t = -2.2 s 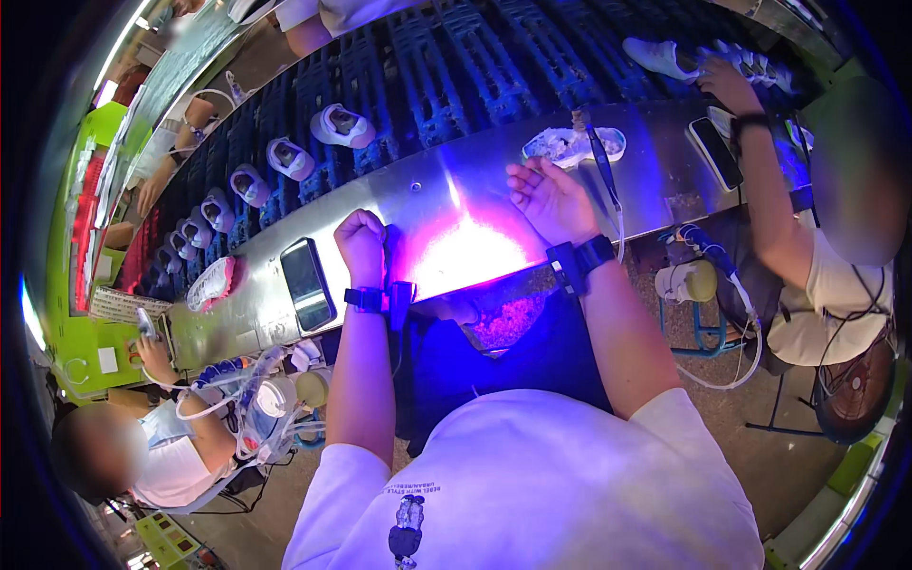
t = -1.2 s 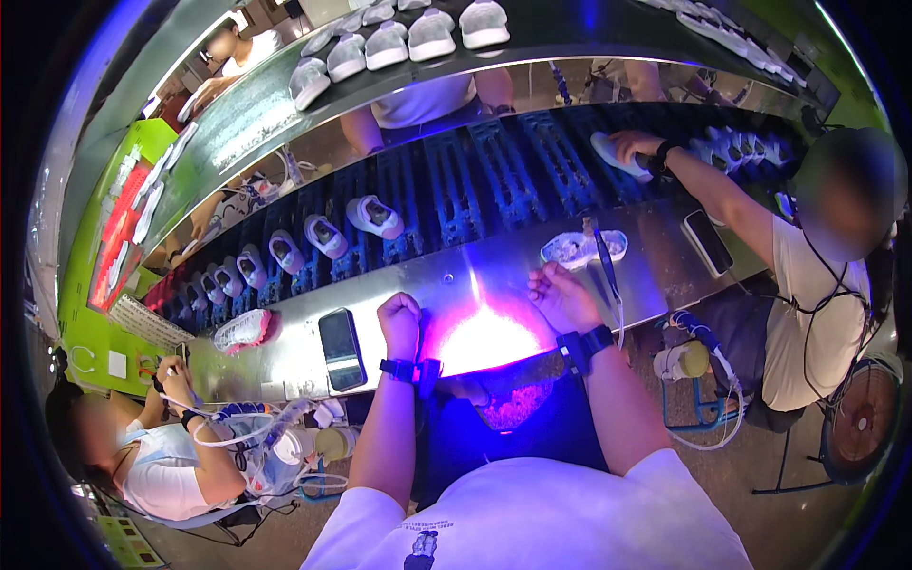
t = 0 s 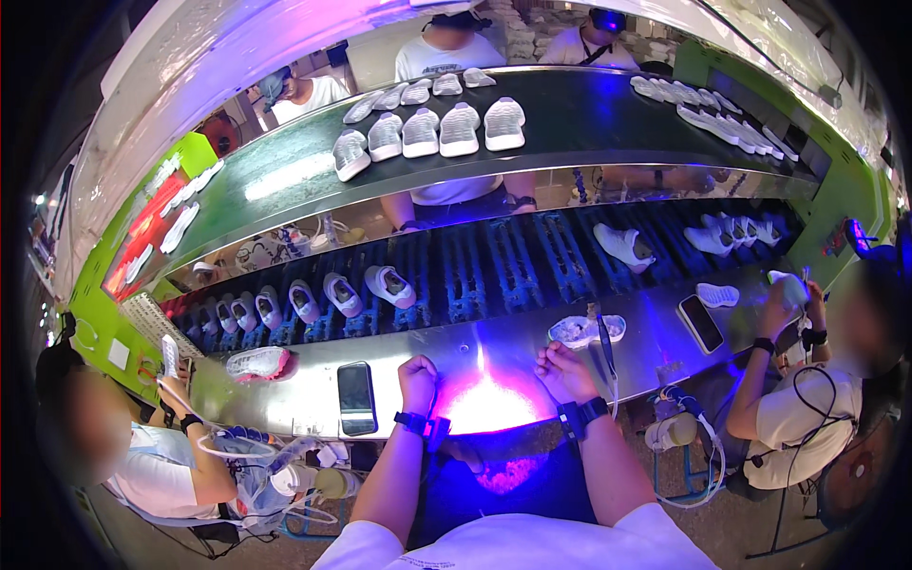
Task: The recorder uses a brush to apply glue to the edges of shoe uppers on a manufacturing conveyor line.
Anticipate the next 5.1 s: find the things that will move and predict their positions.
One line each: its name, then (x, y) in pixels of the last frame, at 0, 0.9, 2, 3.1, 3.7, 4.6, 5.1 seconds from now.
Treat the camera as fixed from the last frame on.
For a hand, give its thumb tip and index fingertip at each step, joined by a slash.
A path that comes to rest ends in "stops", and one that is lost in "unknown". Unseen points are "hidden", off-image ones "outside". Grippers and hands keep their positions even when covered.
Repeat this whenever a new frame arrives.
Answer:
left hand: (432, 376)/(437, 373) (435, 373)/(437, 371) (440, 363)/(446, 364) (445, 365)/(452, 365) (456, 367)/(461, 368) stops
right hand: (553, 352)/(556, 350) (554, 355)/(554, 351) (550, 362)/(549, 358) (557, 352)/(558, 349) (563, 350)/(562, 346) (573, 351)/(573, 346) (575, 352)/(575, 347)

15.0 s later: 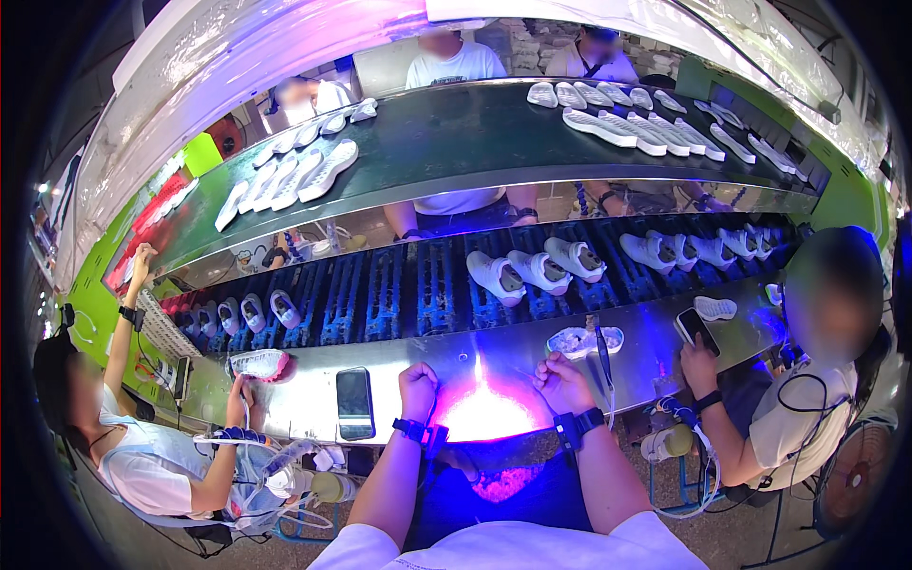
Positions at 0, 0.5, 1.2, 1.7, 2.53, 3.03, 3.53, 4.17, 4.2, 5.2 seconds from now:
glue brush with hose: (603, 352) (603, 352) (603, 352) (603, 352) (603, 352) (603, 352) (603, 352) (602, 347) (609, 347) (626, 350)

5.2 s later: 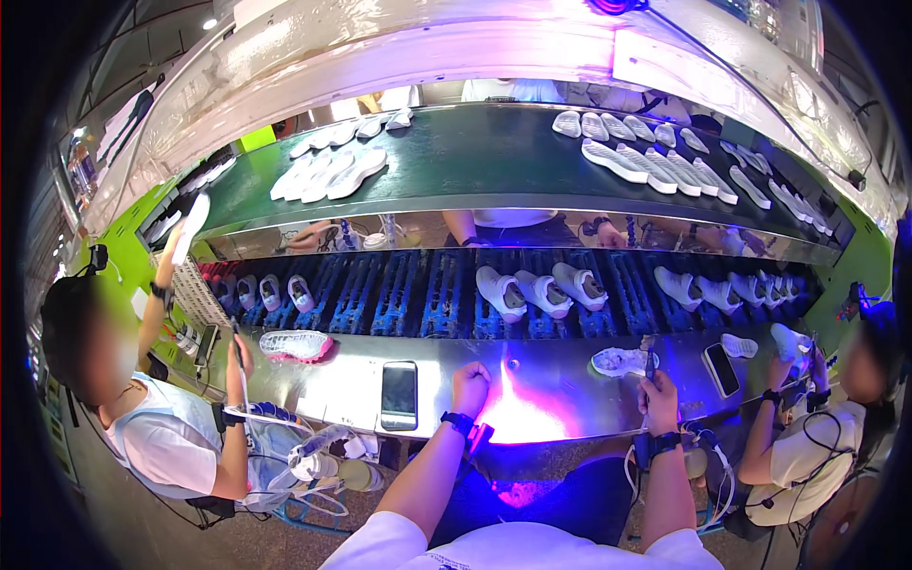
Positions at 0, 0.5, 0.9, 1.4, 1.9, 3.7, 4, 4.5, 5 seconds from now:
glue brush with hose: (650, 368) (638, 378) (646, 375) (650, 374) (658, 374) (664, 435) (657, 429) (667, 433) (671, 449)
white shoe upper on a last: (500, 294) (500, 294) (500, 294) (501, 296) (490, 315) (608, 422) (605, 418) (615, 421) (613, 422)
left hand: (486, 381)/(492, 382) (493, 380)/(498, 379) (509, 372)/(517, 371) (518, 294)/(512, 278) (487, 309)/(485, 319) (596, 434)/(618, 423) (587, 428)/(611, 416) (590, 432)/(621, 405) (588, 435)/(616, 398)
right hand: (647, 380)/(647, 377) (633, 394)/(635, 382) (640, 392)/(642, 379) (642, 395)/(643, 384) (649, 396)/(649, 383) (662, 452)/(657, 436) (659, 448)/(654, 429) (666, 451)/(659, 438) (667, 468)/(665, 450)

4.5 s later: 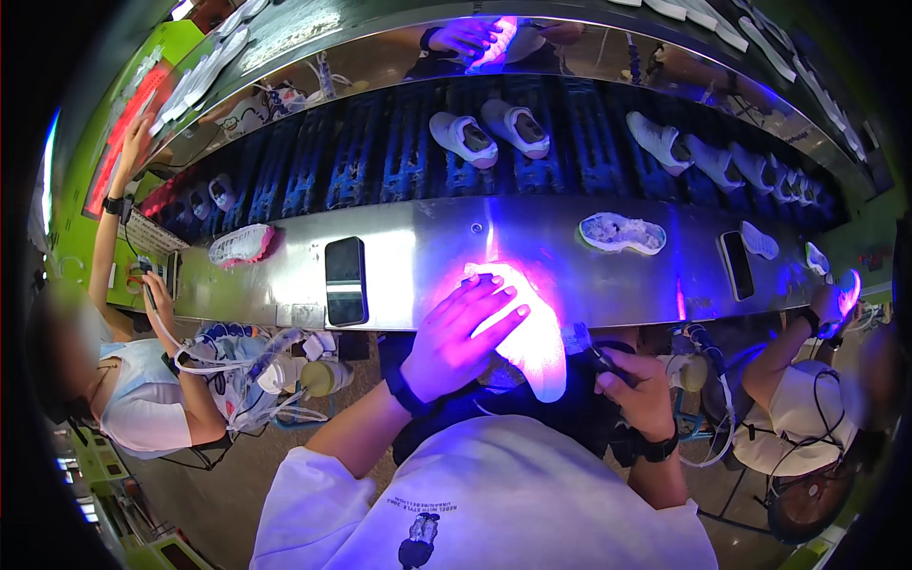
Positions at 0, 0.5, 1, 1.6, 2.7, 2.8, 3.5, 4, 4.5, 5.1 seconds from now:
glue brush with hose: (601, 358) (610, 376) (610, 347) (612, 310) (620, 346) (627, 350) (634, 347) (640, 318) (647, 335) (672, 335)
white shoe upper on a last: (522, 329) (524, 327) (517, 334) (544, 333) (549, 323) (551, 318) (541, 324) (562, 317) (585, 330) (573, 306)
left hand: (491, 337)/(527, 309) (493, 338)/(525, 295) (500, 358)/(513, 301) (538, 378)/(542, 316) (560, 344)/(558, 320) (564, 332)/(554, 313) (529, 316)/(542, 335) (535, 303)/(572, 317) (553, 303)/(589, 319) (566, 333)/(578, 275)
right hand: (602, 378)/(597, 354) (604, 398)/(607, 371) (621, 366)/(616, 332) (615, 332)/(613, 303) (628, 369)/(625, 342) (636, 370)/(633, 342) (644, 370)/(643, 339) (651, 337)/(649, 305) (644, 352)/(647, 321) (669, 359)/(671, 323)

